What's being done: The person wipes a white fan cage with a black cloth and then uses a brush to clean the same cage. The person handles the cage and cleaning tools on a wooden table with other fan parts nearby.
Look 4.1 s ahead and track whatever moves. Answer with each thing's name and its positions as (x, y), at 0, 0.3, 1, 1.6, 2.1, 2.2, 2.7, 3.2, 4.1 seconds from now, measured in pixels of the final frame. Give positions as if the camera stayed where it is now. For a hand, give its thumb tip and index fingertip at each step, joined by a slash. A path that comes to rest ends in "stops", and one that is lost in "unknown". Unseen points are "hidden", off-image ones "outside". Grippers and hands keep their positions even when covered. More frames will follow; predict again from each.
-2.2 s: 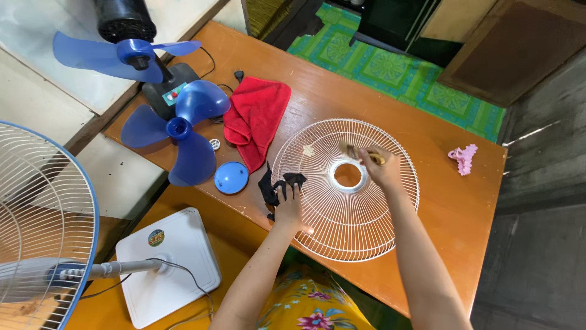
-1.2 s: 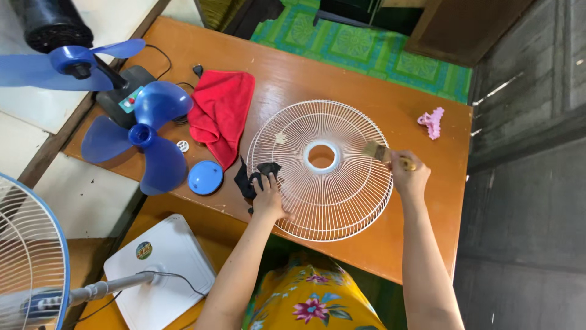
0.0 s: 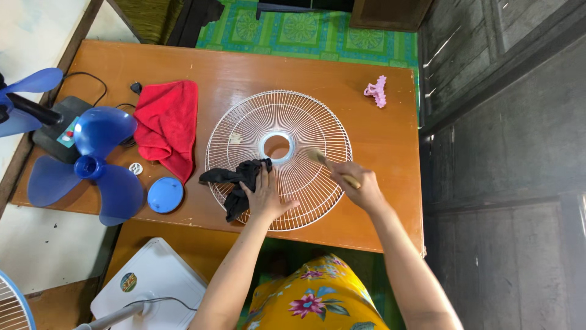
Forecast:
wooden-handled paintbrush: (332, 168) (380, 179) (373, 189) (373, 192) (364, 203) (362, 207) (357, 214) (360, 219) (346, 209)
right hand: (336, 174)/(335, 169) (378, 175)/(380, 169) (375, 191)/(374, 187) (378, 187)/(374, 189) (376, 196)/(370, 199) (379, 200)/(372, 202) (378, 206)/(372, 210) (376, 214)/(370, 215) (355, 213)/(356, 216)

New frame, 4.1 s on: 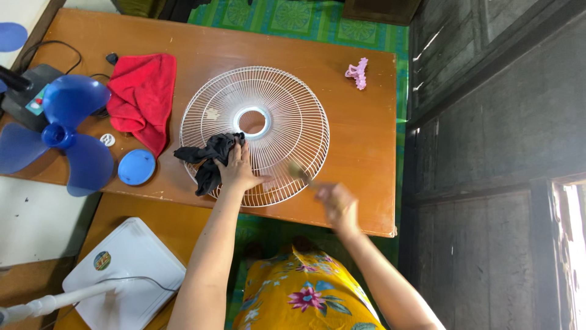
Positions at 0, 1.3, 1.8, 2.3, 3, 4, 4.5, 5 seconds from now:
white round wire fan cage: (255, 134) (251, 136) (252, 137) (251, 136) (250, 136) (251, 131) (259, 128) (259, 123)
black cloth: (210, 157) (208, 159) (207, 160) (206, 159) (192, 157) (309, 167) (297, 142) (295, 125)
wooden-handled paintbrush: (315, 186) (296, 166) (315, 153) (320, 146) (303, 152) (357, 151) stops
left hand: (274, 182)/(245, 142) (270, 184)/(242, 143) (269, 183)/(242, 145) (269, 183)/(241, 145) (220, 159)/(222, 142) (282, 149)/(293, 140) (268, 158)/(256, 139) (267, 155)/(256, 136)
right hand: (324, 190)/(325, 193) (306, 179)/(305, 177) (320, 162)/(318, 160) (324, 151)/(324, 151) (305, 159)/(304, 154) (308, 178)/(317, 152) (291, 143)/(292, 137) (282, 139)/(281, 122)

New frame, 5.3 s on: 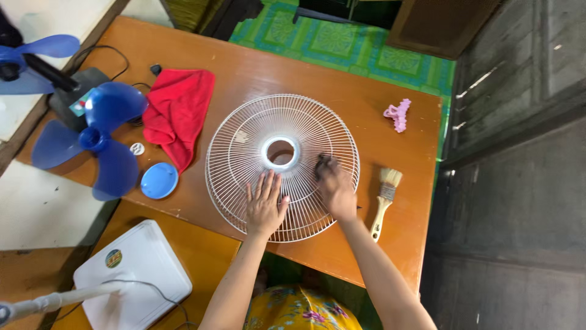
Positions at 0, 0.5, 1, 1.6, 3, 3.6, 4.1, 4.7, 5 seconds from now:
white round wire fan cage: (282, 166) (282, 164) (280, 163) (281, 164) (275, 174) (269, 172) stops
black cloth: (328, 174) (310, 198) (304, 207) (318, 210) (361, 221) (342, 207) (315, 173) (316, 185) (318, 173)
left hand: (287, 197)/(278, 175) (286, 195)/(278, 173) (284, 195)/(277, 173) (285, 195)/(278, 173) (284, 186)/(284, 172) (287, 177)/(274, 160) (289, 182)/(280, 164) stops
right hand: (321, 182)/(322, 172) (304, 208)/(299, 198) (303, 221)/(297, 212) (312, 232)/(309, 222) (385, 220)/(377, 212) (335, 221)/(333, 208) (308, 166)/(316, 155) (309, 183)/(309, 170) (318, 166)/(318, 156)

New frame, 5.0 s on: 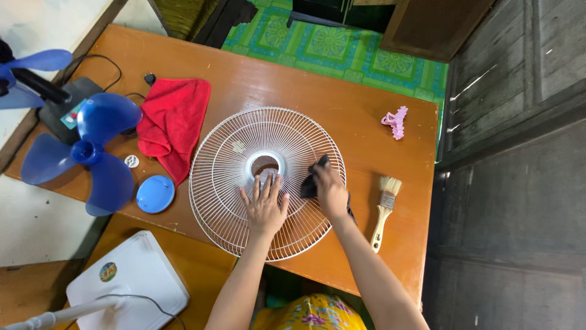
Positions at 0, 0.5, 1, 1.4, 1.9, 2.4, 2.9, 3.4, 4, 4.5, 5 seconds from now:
black cloth: (318, 184) (352, 199) (339, 177) (329, 219) (346, 179) (310, 187) (299, 177) (308, 178) (317, 183) (306, 186) (314, 191)
right hand: (317, 177)/(318, 167) (362, 197)/(367, 185) (346, 178)/(351, 165) (333, 229)/(338, 217) (357, 179)/(360, 167) (343, 175)/(335, 166) (284, 192)/(283, 173) (295, 203)/(303, 182) (308, 183)/(312, 171) (293, 196)/(291, 177) (302, 205)/(300, 186)

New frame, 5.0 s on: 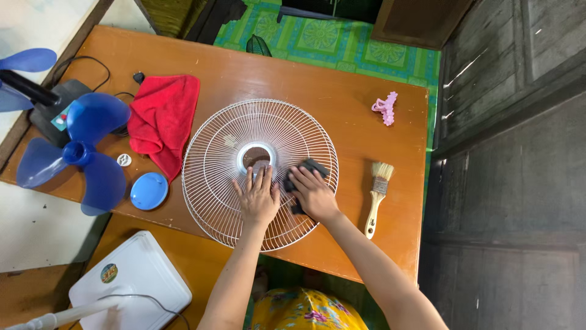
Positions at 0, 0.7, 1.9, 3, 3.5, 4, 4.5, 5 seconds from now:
black cloth: (306, 179) (302, 176) (351, 185) (340, 188) (333, 182) (323, 178) (328, 184) (325, 182)
right hand: (295, 193)/(292, 175) (290, 187)/(286, 170) (376, 159)/(374, 163) (300, 180)/(298, 173) (292, 170)/(293, 167) (279, 172)/(278, 166) (295, 175)/(293, 170) (291, 172)/(287, 168)

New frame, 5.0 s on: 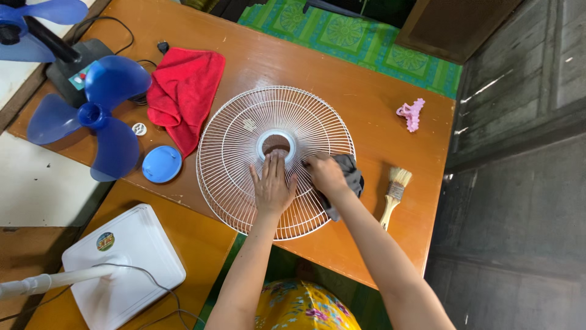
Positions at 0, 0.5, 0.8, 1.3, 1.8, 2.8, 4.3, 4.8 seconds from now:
black cloth: (344, 182) (337, 206) (345, 198) (333, 198) (337, 195) (335, 191) (313, 190) (316, 168)
left hand: (294, 174)/(279, 156) (262, 175)/(249, 158) stops
right hand: (312, 167)/(307, 162) (324, 188)/(323, 179) (314, 185)/(314, 181) (311, 173)/(315, 169) (311, 178)/(313, 177) (301, 166)/(302, 164) (282, 199)/(290, 172) (307, 147)/(306, 139)

